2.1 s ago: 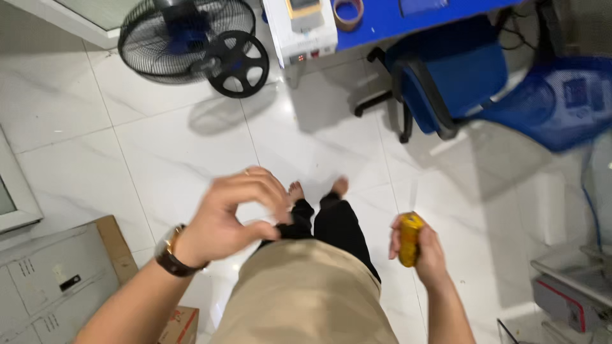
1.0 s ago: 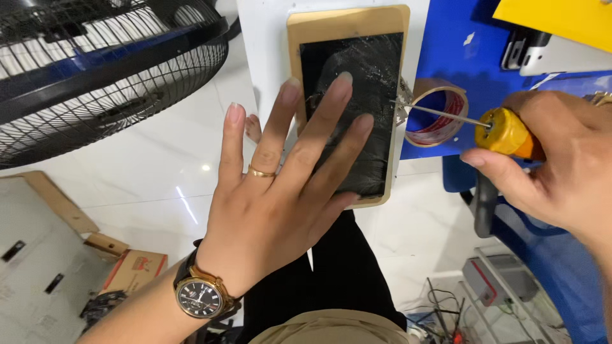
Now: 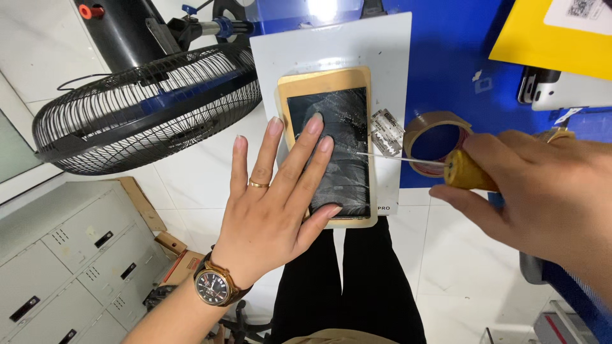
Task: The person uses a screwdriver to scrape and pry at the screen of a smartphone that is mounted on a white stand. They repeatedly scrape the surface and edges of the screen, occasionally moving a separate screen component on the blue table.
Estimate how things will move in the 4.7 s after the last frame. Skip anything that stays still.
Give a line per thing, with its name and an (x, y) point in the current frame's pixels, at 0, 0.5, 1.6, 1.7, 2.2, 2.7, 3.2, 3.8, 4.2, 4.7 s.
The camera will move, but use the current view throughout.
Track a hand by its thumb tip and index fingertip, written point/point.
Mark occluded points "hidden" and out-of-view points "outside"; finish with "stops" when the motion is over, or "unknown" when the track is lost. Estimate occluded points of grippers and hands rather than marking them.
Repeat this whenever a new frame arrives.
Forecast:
yellow-handled screwdriver: (461, 169) (545, 163) (476, 162) (469, 160) (464, 158) (467, 159) (467, 164) (466, 170) (466, 176) (474, 213)
black scratched smartphone screen: (331, 153) (355, 152) (334, 154) (334, 153) (327, 158) (328, 157) stops
left hand: (340, 206)/(329, 143) (343, 195)/(334, 129) (343, 207)/(335, 141) (344, 206)/(335, 142) (342, 205)/(338, 146) (344, 205)/(339, 146) (340, 201)/(338, 147) (341, 200)/(335, 145) (339, 198)/(334, 145) (356, 206)/(334, 153)
right hand: (436, 191)/(474, 154) (585, 208)/(486, 113) (454, 193)/(485, 156) (451, 193)/(477, 150) (447, 188)/(470, 146) (454, 187)/(474, 142) (454, 191)/(476, 143) (454, 196)/(473, 148) (453, 200)/(484, 169) (465, 244)/(469, 195)

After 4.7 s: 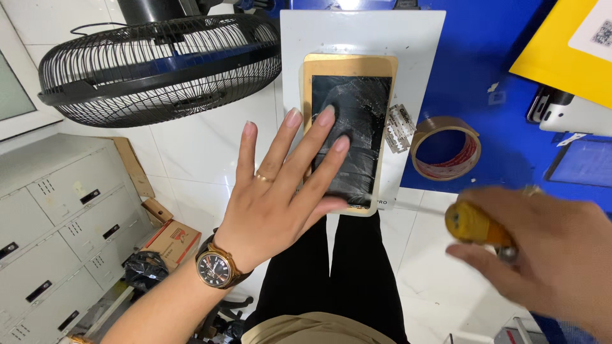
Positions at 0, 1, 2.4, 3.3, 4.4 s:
yellow-handled screwdriver: (466, 221) (539, 337) outside (479, 177) (460, 191)
black scratched smartphone screen: (346, 141) (361, 140) (361, 140) (353, 136) (344, 140)
left hand: (356, 197)/(346, 142) (419, 336)/(401, 339) outside/(611, 169) (340, 196)/(343, 135) (334, 200)/(331, 138)
right hand: (453, 248)/(464, 204) outside/(515, 323) outside (454, 193)/(495, 160) (444, 209)/(482, 191)

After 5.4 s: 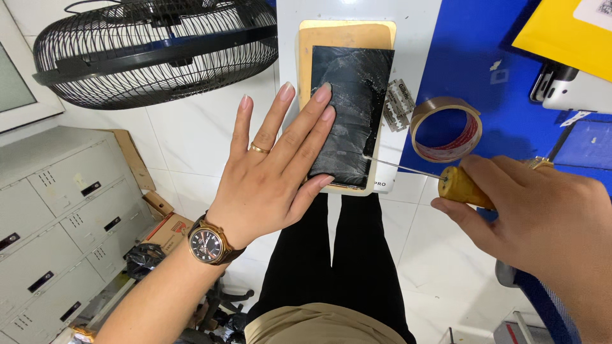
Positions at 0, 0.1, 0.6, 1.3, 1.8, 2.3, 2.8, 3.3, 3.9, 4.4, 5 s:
yellow-handled screwdriver: (456, 184) (455, 185) (452, 189) (451, 193) (448, 195) (447, 200) (451, 206) (493, 316) outside outside (515, 212)
left hand: (331, 175)/(331, 113) (331, 175)/(331, 112) (332, 175)/(331, 113) (332, 175)/(331, 114) (354, 185)/(340, 117) (348, 179)/(344, 118) (352, 182)/(342, 124) (444, 293)/(420, 298) (593, 160)/(587, 156) (599, 151)/outside (340, 165)/(336, 86)
right hand: (440, 203)/(468, 169) (439, 202)/(470, 174) (437, 209)/(469, 179) (435, 215)/(467, 183) (433, 219)/(464, 185) (431, 221)/(463, 192) (439, 226)/(459, 193) (481, 332)/(492, 319) outside outside (500, 227)/(526, 203)

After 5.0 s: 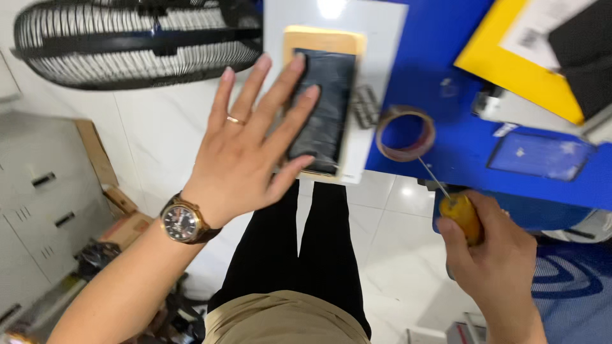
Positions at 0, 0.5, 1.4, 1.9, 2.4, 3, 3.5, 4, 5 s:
yellow-handled screwdriver: (457, 208) (421, 168) (399, 175) (396, 181) (391, 187) (443, 270) (536, 343) (505, 322) (491, 313)
left hand: (316, 157)/(316, 89) (305, 162)/(309, 102) (303, 162)/(304, 103) (301, 160)/(304, 101) (302, 159)/(304, 100) (422, 246)/(406, 242) (510, 185)/(534, 193) (531, 162)/(516, 152) (531, 174)/(550, 157)
right hand: (446, 220)/(466, 201) (405, 175)/(429, 153) (382, 189)/(412, 177) (382, 195)/(411, 183) (379, 200)/(406, 189) (430, 287)/(446, 263) outside/(541, 337) (494, 332)/(509, 320) (479, 322)/(494, 304)

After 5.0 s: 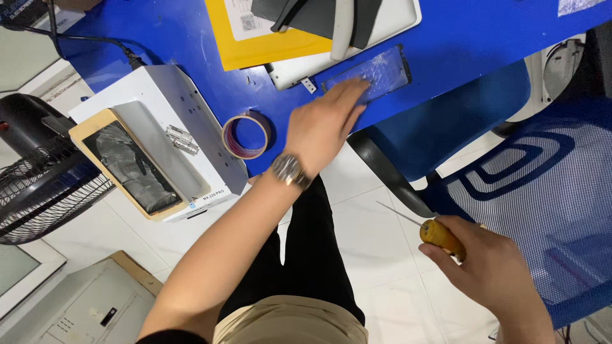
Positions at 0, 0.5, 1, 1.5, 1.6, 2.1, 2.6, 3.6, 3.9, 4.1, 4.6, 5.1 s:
yellow-handled screwdriver: (435, 234) (343, 179) (261, 150) (258, 157) (258, 158) (260, 160) (262, 158) (262, 157) (264, 158) stops
black scratched smartphone screen: (132, 167) (122, 173) (141, 161) (135, 164) (136, 164) (137, 164) (134, 163) (137, 163) (137, 163) (139, 163) (142, 161) (157, 160)
left hand: (362, 107)/(366, 85) (162, 187)/(130, 152) (170, 194)/(139, 155) (155, 195)/(142, 156) (154, 195)/(144, 156) (156, 196)/(137, 156) (149, 197)/(137, 155) (149, 197)/(136, 156) (150, 197)/(135, 156) (153, 196)/(135, 156) (159, 195)/(131, 157) (178, 195)/(120, 167)
right hand: (426, 249)/(438, 224) (339, 193)/(346, 167) (254, 165)/(267, 142) (250, 174)/(272, 152) (251, 175)/(270, 151) (253, 181)/(272, 153) (254, 174)/(274, 154) (255, 174)/(275, 153) (258, 174)/(276, 155) (257, 174)/(273, 150) (258, 174)/(277, 154) (260, 174)/(279, 151)

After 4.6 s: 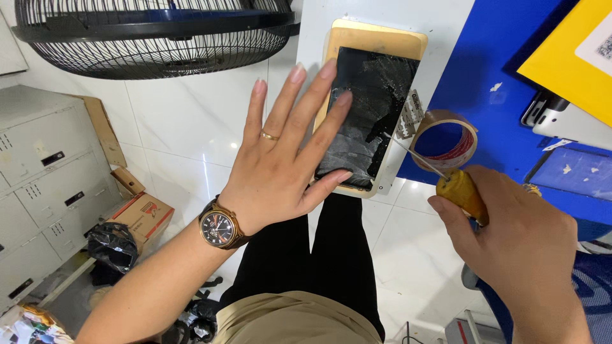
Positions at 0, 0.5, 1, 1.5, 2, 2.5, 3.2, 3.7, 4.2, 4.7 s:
yellow-handled screwdriver: (455, 186) (453, 187) (450, 184) (450, 185) (443, 190) (437, 193) (431, 202) (436, 224) outside outside
left hand: (355, 170)/(349, 99) (352, 171)/(317, 96) (350, 171)/(345, 114) (351, 172)/(344, 113) (350, 173)/(345, 112) (351, 172)/(345, 110) (350, 174)/(344, 110) (363, 227)/(347, 154) outside outside
right hand: (437, 199)/(469, 192) (437, 199)/(469, 188) (432, 196)/(463, 184) (435, 198)/(463, 181) (425, 204)/(455, 192) (420, 206)/(450, 194) (415, 215)/(445, 195) (419, 243)/(444, 213) outside outside

